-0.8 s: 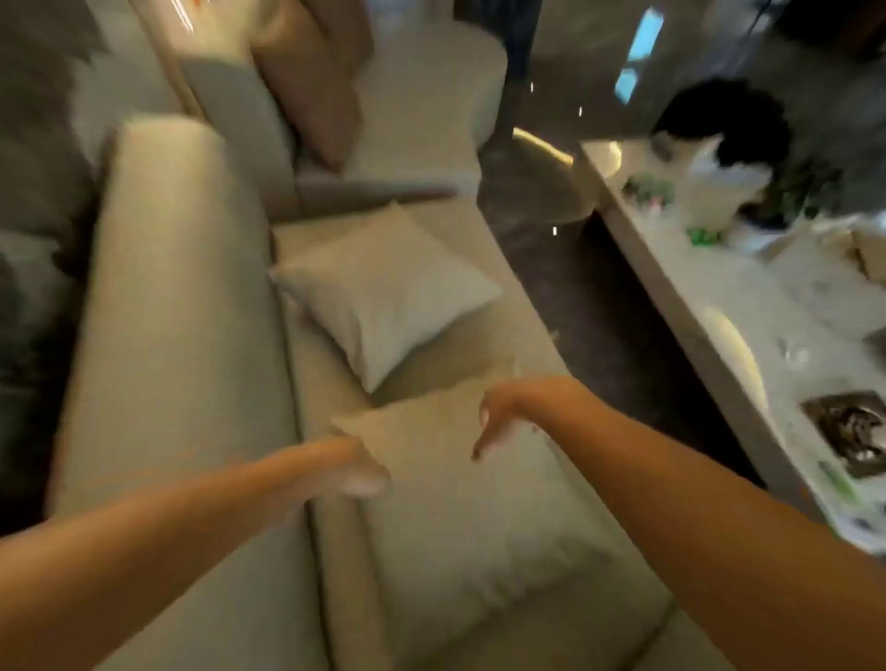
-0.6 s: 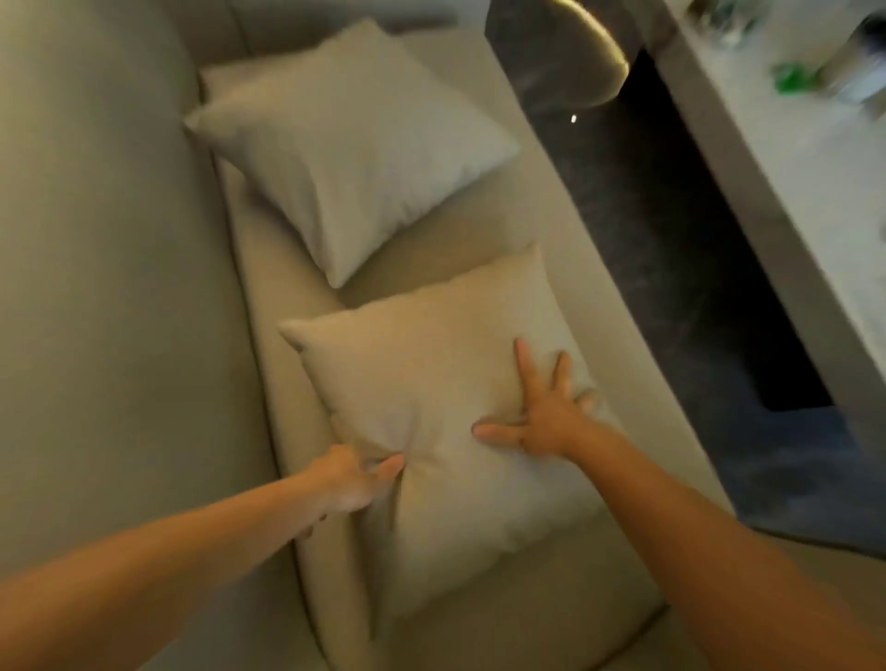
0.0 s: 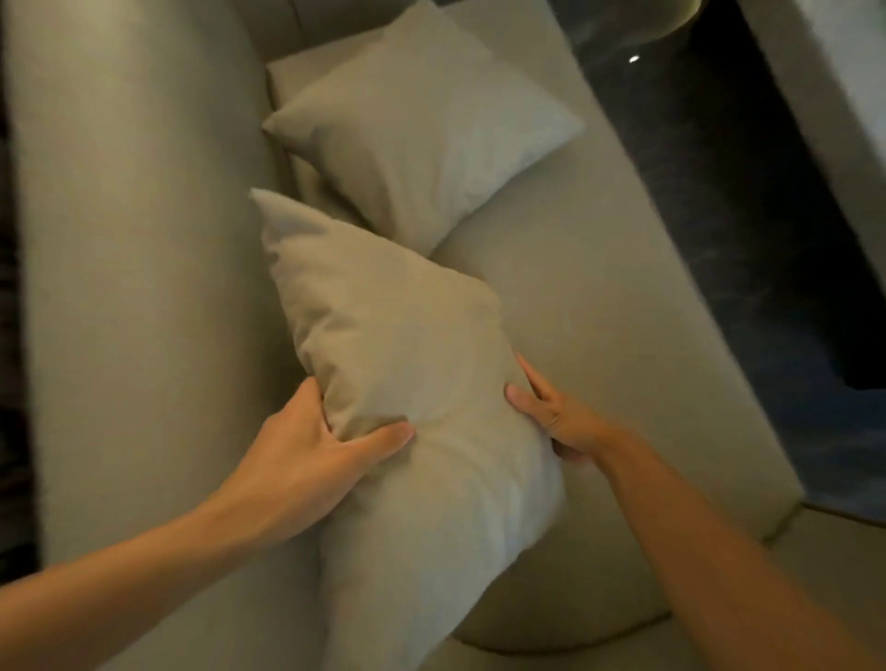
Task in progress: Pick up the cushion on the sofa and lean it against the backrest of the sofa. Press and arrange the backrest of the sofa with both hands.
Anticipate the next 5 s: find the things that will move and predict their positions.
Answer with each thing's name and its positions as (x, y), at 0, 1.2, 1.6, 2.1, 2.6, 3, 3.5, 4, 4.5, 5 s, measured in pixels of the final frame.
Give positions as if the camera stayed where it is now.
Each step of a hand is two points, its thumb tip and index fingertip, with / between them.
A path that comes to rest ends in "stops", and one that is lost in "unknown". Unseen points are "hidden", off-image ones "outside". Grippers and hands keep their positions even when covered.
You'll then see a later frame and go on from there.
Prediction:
light grey cushion: (422, 436) (257, 344) stops
light grey cushion: (422, 127) (407, 138) (326, 67) (224, 50) (244, 61) stops
curved beige sofa: (554, 360) (554, 360) (554, 360) (554, 360) (554, 360) (554, 360) (537, 621) (539, 637) (469, 594) (394, 551)
left hand: (412, 429)/(361, 375) (410, 185)/(391, 215) (295, 73)/(267, 80) (240, 121)/(177, 59) (205, 417)/(195, 403) outside outside outside outside outside
right hand: (494, 397)/(500, 351) (437, 178)/(482, 148) (354, 118)/(371, 134) (299, 150)/(297, 181) (359, 371)/(390, 353) outside outside outside outside outside

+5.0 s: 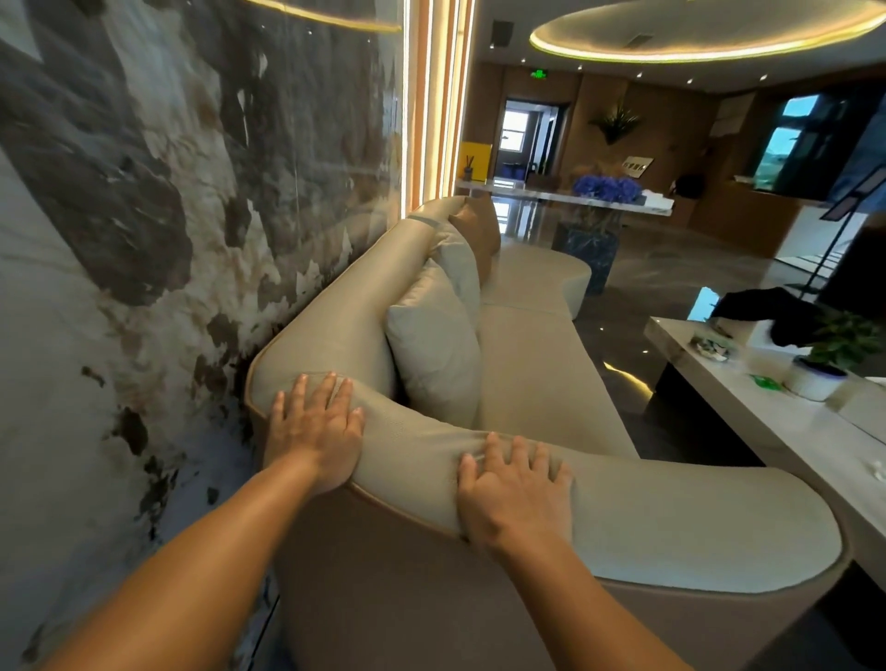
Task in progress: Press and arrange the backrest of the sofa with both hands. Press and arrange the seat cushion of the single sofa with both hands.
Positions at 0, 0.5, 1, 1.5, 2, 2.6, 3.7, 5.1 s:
left hand: (355, 402)/(344, 371) (354, 399)/(343, 368) (328, 472)/(362, 431) unknown
right hand: (472, 454)/(495, 427) (466, 447)/(488, 422) (477, 515)/(497, 473) unknown

